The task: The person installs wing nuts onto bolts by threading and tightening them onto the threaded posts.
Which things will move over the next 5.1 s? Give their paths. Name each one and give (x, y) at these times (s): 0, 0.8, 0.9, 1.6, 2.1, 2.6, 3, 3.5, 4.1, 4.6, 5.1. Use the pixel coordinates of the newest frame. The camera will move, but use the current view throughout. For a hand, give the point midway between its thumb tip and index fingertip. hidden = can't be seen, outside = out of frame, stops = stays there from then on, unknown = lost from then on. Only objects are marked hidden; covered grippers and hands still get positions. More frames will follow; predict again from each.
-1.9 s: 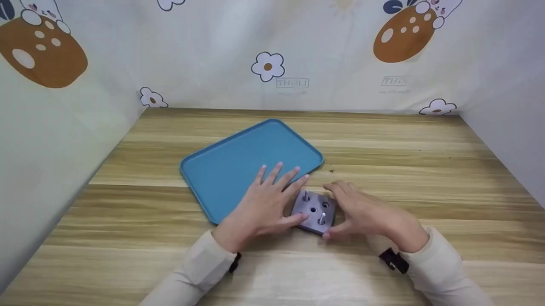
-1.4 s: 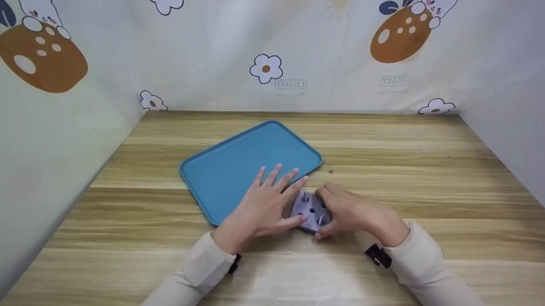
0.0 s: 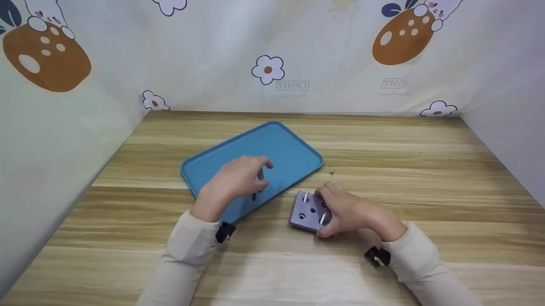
dark metal wing nut: (254, 196) (253, 198) (253, 197) (266, 185) (276, 176) (299, 184) (304, 188) stops
left hand: (268, 178) (249, 197) (246, 197) (239, 187) (276, 183) (297, 194) (300, 191) (301, 193) (301, 192) (300, 189) (306, 196)

